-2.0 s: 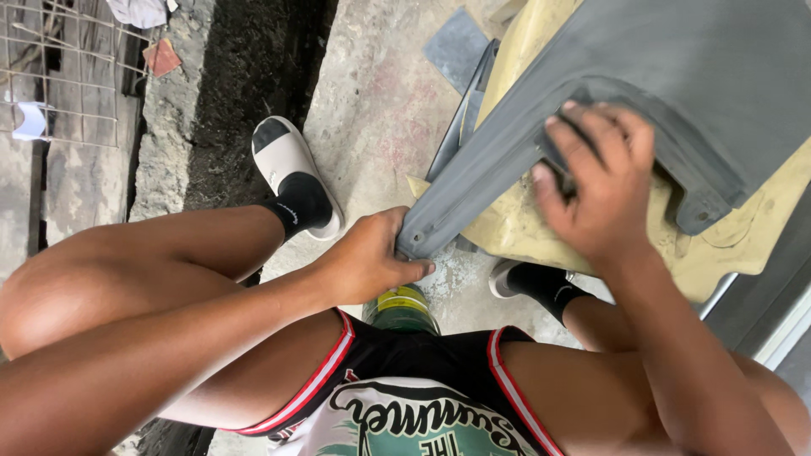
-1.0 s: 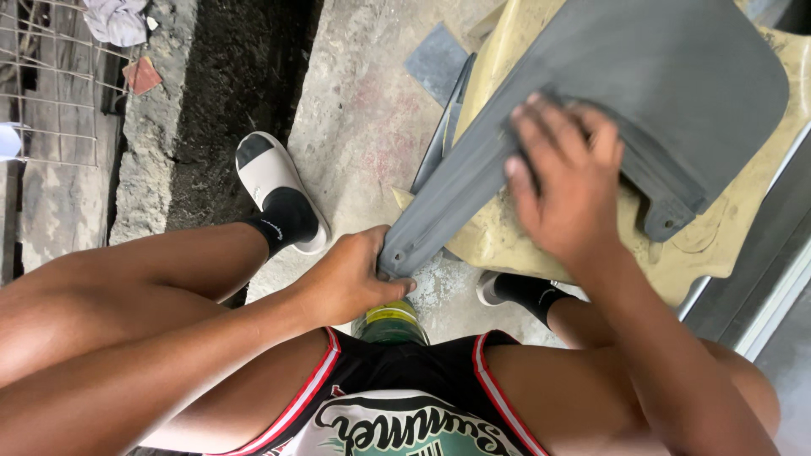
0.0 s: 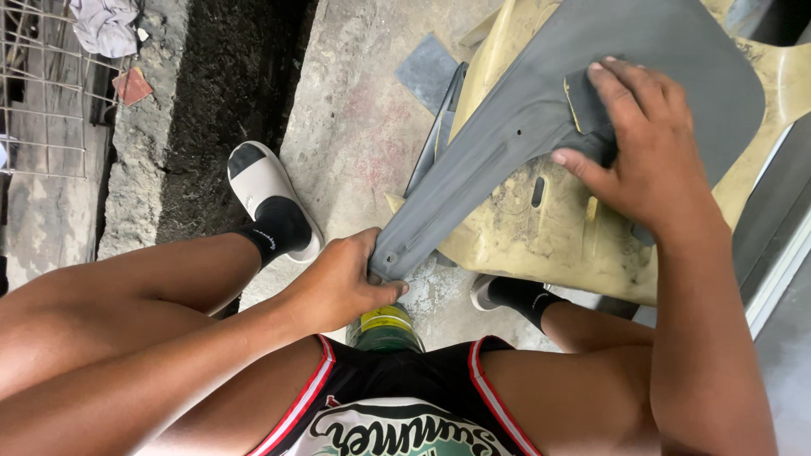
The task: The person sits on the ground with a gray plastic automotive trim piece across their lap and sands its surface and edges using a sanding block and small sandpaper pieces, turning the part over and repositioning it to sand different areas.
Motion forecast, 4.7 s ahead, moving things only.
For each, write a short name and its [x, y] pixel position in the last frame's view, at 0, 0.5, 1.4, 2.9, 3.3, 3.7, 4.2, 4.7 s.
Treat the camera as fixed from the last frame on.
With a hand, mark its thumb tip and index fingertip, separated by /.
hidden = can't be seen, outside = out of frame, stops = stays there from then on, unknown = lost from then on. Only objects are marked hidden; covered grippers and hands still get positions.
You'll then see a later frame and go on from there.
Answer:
gray plastic L-shaped trim piece: [564, 82] [564, 91] [556, 105] [574, 79] outside outside outside outside
gray sandpaper-wrapped sanding block: [592, 101] [631, 131] [633, 187] [705, 128] [629, 150] [625, 144] [653, 158] [651, 41]
left hand: [404, 292]/[390, 262] [403, 296]/[390, 266] [401, 292]/[380, 277] [374, 284]/[345, 194] [398, 124]/outside outside outside outside
right hand: [566, 158]/[600, 82] [640, 156]/[613, 126] [618, 209]/[619, 170] [734, 109]/[719, 109] [602, 153]/[624, 117] [607, 148]/[624, 111] [617, 158]/[642, 145] [614, 47]/[639, 47]

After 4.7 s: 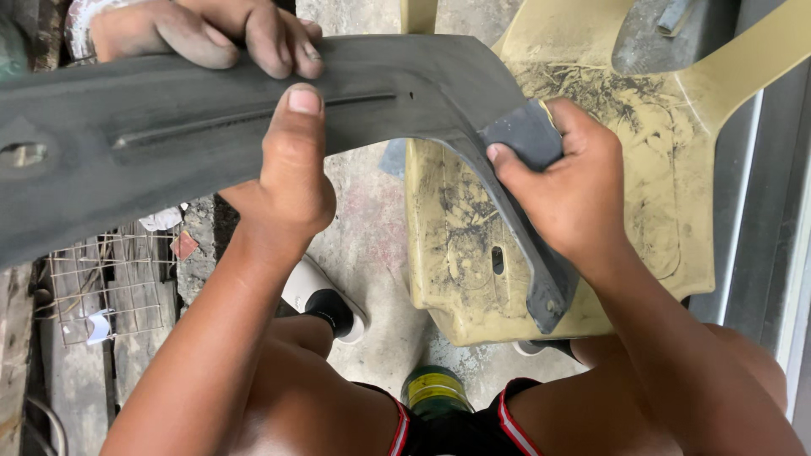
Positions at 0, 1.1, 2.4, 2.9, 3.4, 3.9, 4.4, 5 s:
gray plastic L-shaped trim piece: [450, 95] [446, 113] [443, 114] [444, 118] [443, 122] [449, 124] [455, 121] [456, 120]
gray sandpaper-wrapped sanding block: [523, 137] [536, 178] [512, 133] [511, 135] [516, 146] [518, 150] [534, 114] [515, 142]
left hand: [304, 92]/[216, 57] [314, 106]/[235, 86] stops
right hand: [496, 150]/[518, 142] [508, 192]/[535, 188] [486, 148]/[502, 135] [486, 149]/[501, 141] [486, 166]/[494, 159] [493, 174]/[500, 161] [502, 113]/[514, 97] [492, 159]/[509, 155]

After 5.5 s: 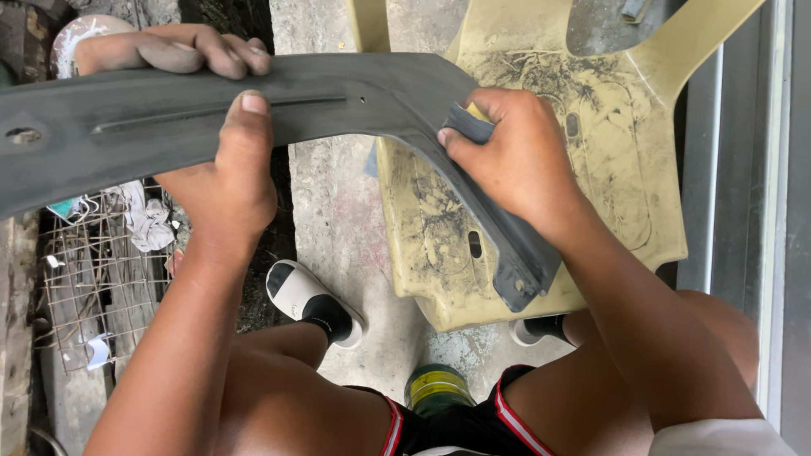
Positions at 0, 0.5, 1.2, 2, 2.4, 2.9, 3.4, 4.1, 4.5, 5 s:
gray plastic L-shaped trim piece: [405, 101] [406, 102] [408, 101] [404, 101] [407, 102] [446, 146] [468, 170] [466, 178] [463, 187] [472, 197]
gray sandpaper-wrapped sanding block: [469, 124] [464, 125] [483, 136] [487, 145] [465, 124] [513, 287] [549, 191] [554, 224] [539, 162] [520, 136]
left hand: [258, 94]/[182, 77] [249, 92]/[176, 77] [258, 91]/[186, 76] [259, 96]/[187, 78] [246, 97]/[173, 70] [311, 148]/[299, 128] [340, 188]/[360, 192] [409, 214]/[428, 165] [369, 244]/[392, 159] [406, 292]/[366, 237]
right hand: [447, 132]/[464, 128] [450, 141]/[469, 139] [468, 161]/[479, 148] [457, 175]/[466, 158] [435, 134]/[460, 131] [499, 291]/[512, 279] [565, 195]/[545, 185] [570, 255]/[532, 236] [549, 196]/[526, 177] [526, 160]/[514, 141]

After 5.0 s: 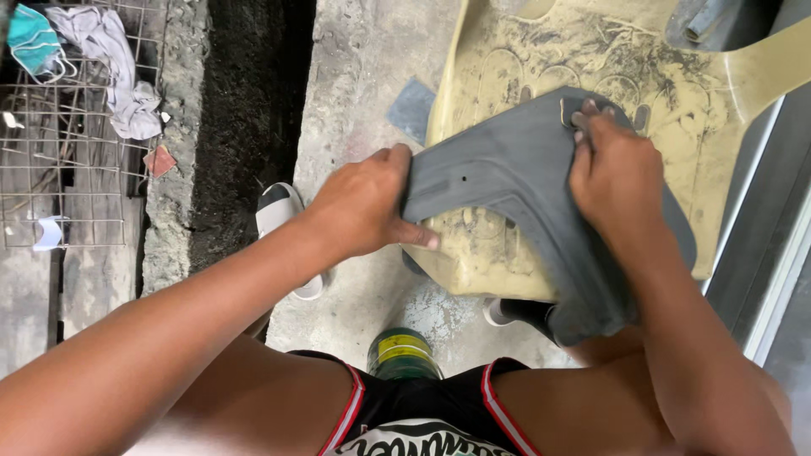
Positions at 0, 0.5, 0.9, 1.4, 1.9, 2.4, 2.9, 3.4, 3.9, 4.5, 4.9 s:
gray plastic L-shaped trim piece: [520, 165] [540, 172] [544, 167] [542, 173] [540, 174] [539, 171] [535, 170] [527, 167] [483, 100] [487, 105] [490, 112]
gray sandpaper-wrapped sanding block: [582, 115] [611, 106] [532, 155] [616, 147] [614, 142] [613, 147] [570, 190] [525, 239] [542, 230] [620, 177] [637, 174]
left hand: [421, 248]/[393, 179] [436, 267]/[392, 245] [439, 264]/[412, 243] [441, 265]/[413, 246] [435, 263]/[402, 249] [437, 262]/[406, 243] [434, 264]/[400, 249] [425, 256]/[390, 238] [381, 201]/[345, 189] [389, 212]/[353, 198] [394, 222]/[352, 213]
right hand: [580, 142]/[573, 120] [609, 115]/[606, 89] [553, 177]/[538, 174] [609, 175]/[595, 141] [594, 184]/[579, 165] [603, 165]/[587, 154] [566, 216]/[550, 191] [555, 271]/[533, 246] [578, 262]/[531, 237] [625, 217]/[598, 191] [666, 179]/[671, 158]

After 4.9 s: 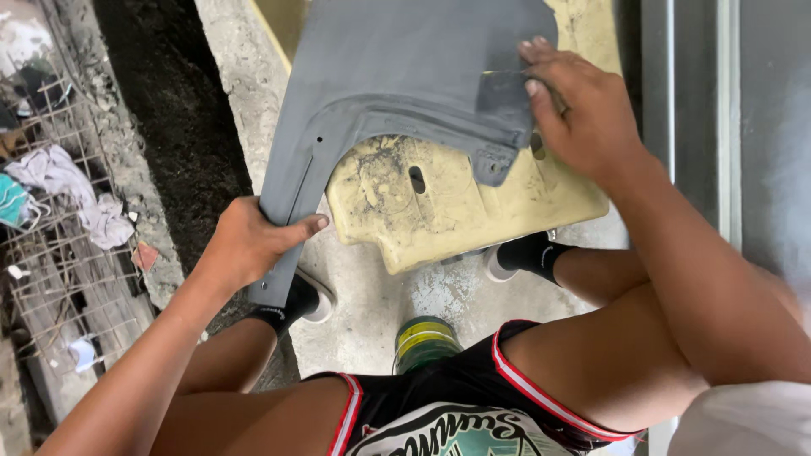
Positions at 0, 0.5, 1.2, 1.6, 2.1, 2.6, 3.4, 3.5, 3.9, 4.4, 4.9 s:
gray plastic L-shaped trim piece: [367, 89] [376, 110] [397, 143] [400, 136] [400, 127] [394, 110] [396, 100] [396, 98] [393, 95] [397, 99] [385, 103]
gray sandpaper-wrapped sanding block: [509, 86] [517, 72] [530, 35] [473, 26] [405, 86] [413, 96] [413, 67] [406, 50] [431, 27] outside [361, 218]
left hand: [322, 225]/[290, 232] [332, 246]/[309, 258] [391, 292]/[387, 299] [400, 291]/[397, 294] [393, 278]/[388, 286] [387, 270]/[381, 261] [392, 263]/[378, 247] [391, 264]/[376, 252] [388, 283]/[381, 251] [374, 316]/[374, 308] [375, 303]/[385, 297]
right hand: [538, 78]/[530, 57] [511, 94]/[521, 33] [453, 58]/outside [411, 68]/outside [401, 170]/[385, 75] [399, 168]/[387, 77] [434, 79]/[410, 36] [438, 54]/[428, 29] [447, 54]/[423, 26] outside [396, 227]/[356, 238]

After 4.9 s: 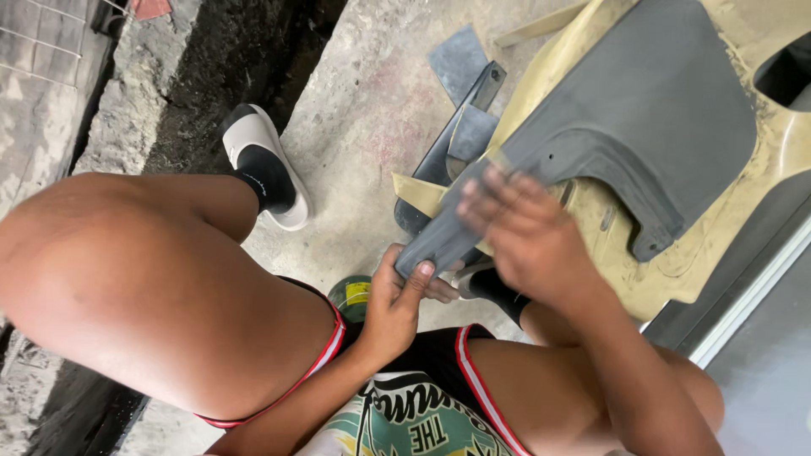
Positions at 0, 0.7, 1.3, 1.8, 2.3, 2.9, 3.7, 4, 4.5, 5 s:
gray plastic L-shaped trim piece: [598, 120] [600, 110] [604, 111] [598, 109] [600, 119] [595, 124] [591, 120] [596, 131] [615, 129] [591, 138]
gray sandpaper-wrapped sanding block: [488, 187] [674, 36] [620, 96] [601, 135] [480, 238] [422, 268] [478, 217] [542, 193] [584, 170] [668, 168]
left hand: [426, 262]/[428, 260] [432, 265]/[439, 254] [432, 262]/[437, 246] [402, 239]/[439, 229] [396, 244]/[432, 233] [367, 246]/[439, 238] [337, 247]/[442, 225] [334, 253]/[446, 230] [406, 264]/[451, 247] [382, 260]/[425, 244]
right hand: [508, 218]/[472, 201] [669, 77]/[639, 42] [618, 139]/[600, 92] [592, 172]/[576, 136] [500, 253]/[481, 237] [448, 289]/[416, 265] [486, 253]/[455, 233] [543, 235]/[519, 209] [585, 215]/[565, 180] [678, 177]/[680, 157]

